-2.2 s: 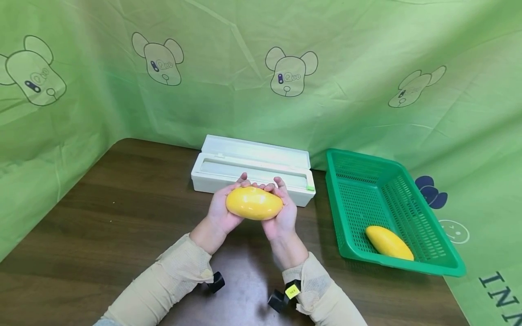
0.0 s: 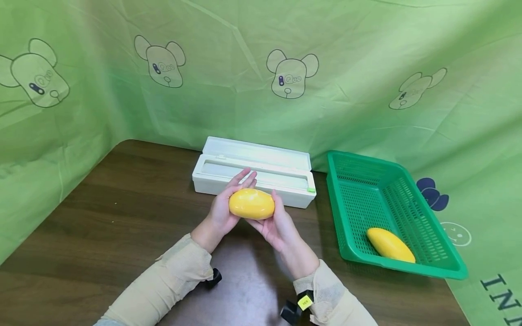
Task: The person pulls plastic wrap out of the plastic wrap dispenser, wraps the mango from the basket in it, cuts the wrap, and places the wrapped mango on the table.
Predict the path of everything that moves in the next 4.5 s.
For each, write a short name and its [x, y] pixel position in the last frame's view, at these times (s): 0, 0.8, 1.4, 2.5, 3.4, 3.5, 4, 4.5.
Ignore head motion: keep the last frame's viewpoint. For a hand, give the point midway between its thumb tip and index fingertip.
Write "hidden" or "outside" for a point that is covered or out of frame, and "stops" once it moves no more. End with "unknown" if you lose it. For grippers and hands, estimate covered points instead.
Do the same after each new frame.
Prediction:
left hand: [251, 178] [250, 189] [247, 202] [245, 204] [243, 197] stops
right hand: [269, 194] [281, 192] [278, 197] [277, 195] [279, 202] stops

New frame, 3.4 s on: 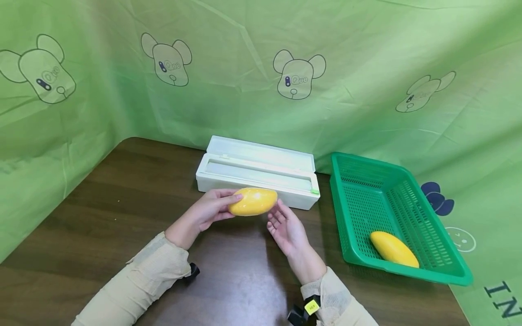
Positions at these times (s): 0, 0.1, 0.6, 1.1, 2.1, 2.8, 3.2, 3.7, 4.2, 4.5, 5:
yellow mango: [253, 201] [253, 201] [254, 201] [255, 199] [259, 201] [253, 208] [252, 210] [253, 214] [253, 220] [252, 220] [213, 219]
left hand: [246, 197] [247, 197] [247, 196] [245, 196] [253, 197] [252, 201] [251, 203] [249, 205] [248, 211] [249, 213] [206, 211]
right hand: [283, 203] [282, 204] [282, 203] [281, 202] [286, 200] [276, 206] [274, 210] [277, 211] [274, 206] [272, 204] [279, 201]

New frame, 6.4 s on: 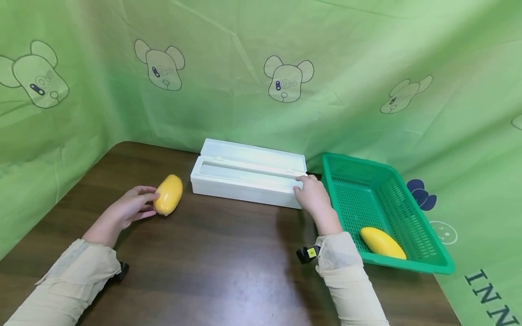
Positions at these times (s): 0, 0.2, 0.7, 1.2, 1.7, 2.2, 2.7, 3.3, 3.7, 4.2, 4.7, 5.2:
clear plastic wrap sheet: hidden hidden hidden hidden hidden [250, 177] [252, 176] [254, 170] [255, 166] stops
right hand: [302, 183] [303, 185] [304, 187] [306, 187] [306, 187] [306, 186] [311, 183] [318, 176] [324, 171] [329, 166] [333, 163] [338, 164]

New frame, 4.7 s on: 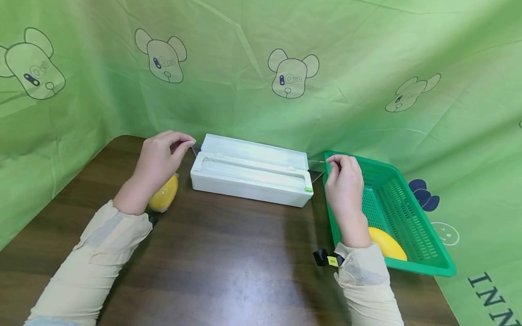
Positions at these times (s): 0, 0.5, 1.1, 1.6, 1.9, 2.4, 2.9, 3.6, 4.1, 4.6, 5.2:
clear plastic wrap sheet: [257, 161] [258, 162] [253, 183] [252, 206] [250, 216] stops
left hand: [196, 141] [191, 142] [183, 186] [184, 215] [189, 230] [198, 237] [196, 242] [195, 243] stops
right hand: [338, 162] [343, 163] [339, 202] [328, 237] [317, 253] [307, 257] [305, 258] [306, 258] [309, 262] [329, 258] [392, 227]

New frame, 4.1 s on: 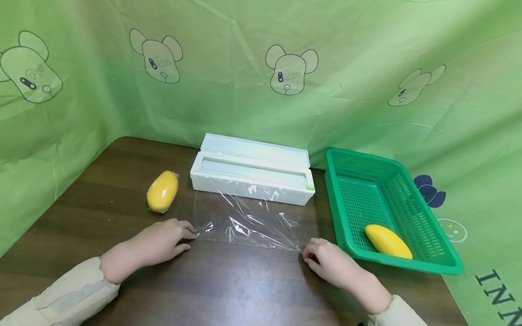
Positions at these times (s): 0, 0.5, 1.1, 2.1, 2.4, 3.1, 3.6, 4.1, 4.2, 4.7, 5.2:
yellow mango: [388, 242] [388, 242] [388, 242] [382, 239] [383, 235] [364, 208] [278, 211] [241, 216] stops
left hand: [196, 246] [196, 246] [195, 248] [195, 248] [194, 249] [193, 249] [192, 249] [191, 247] [191, 246] [193, 247] [198, 233]
right hand: [311, 262] [331, 259] [397, 226] [385, 236] [384, 235] [359, 209] [276, 211] [243, 217] stops

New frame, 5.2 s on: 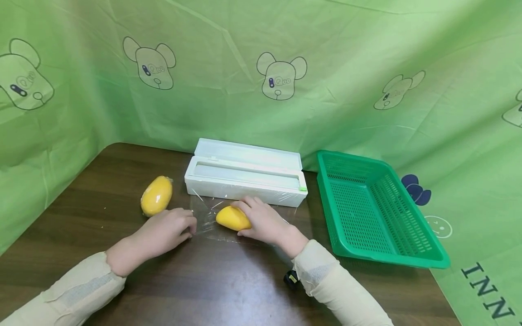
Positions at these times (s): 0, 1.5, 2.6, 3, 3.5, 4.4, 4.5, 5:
yellow mango: [236, 218] [240, 218] [239, 218] [239, 216] [240, 216] [240, 211] stops
clear plastic wrap sheet: [242, 216] [251, 218] [246, 211] [243, 206] [244, 204] [244, 199] stops
left hand: [193, 236] [236, 217] [235, 218] [239, 220] [243, 220] [242, 213] [241, 212] [241, 204]
right hand: [239, 220] [287, 242] [272, 207] [257, 211] [248, 217] [251, 209] [253, 209] [259, 204]

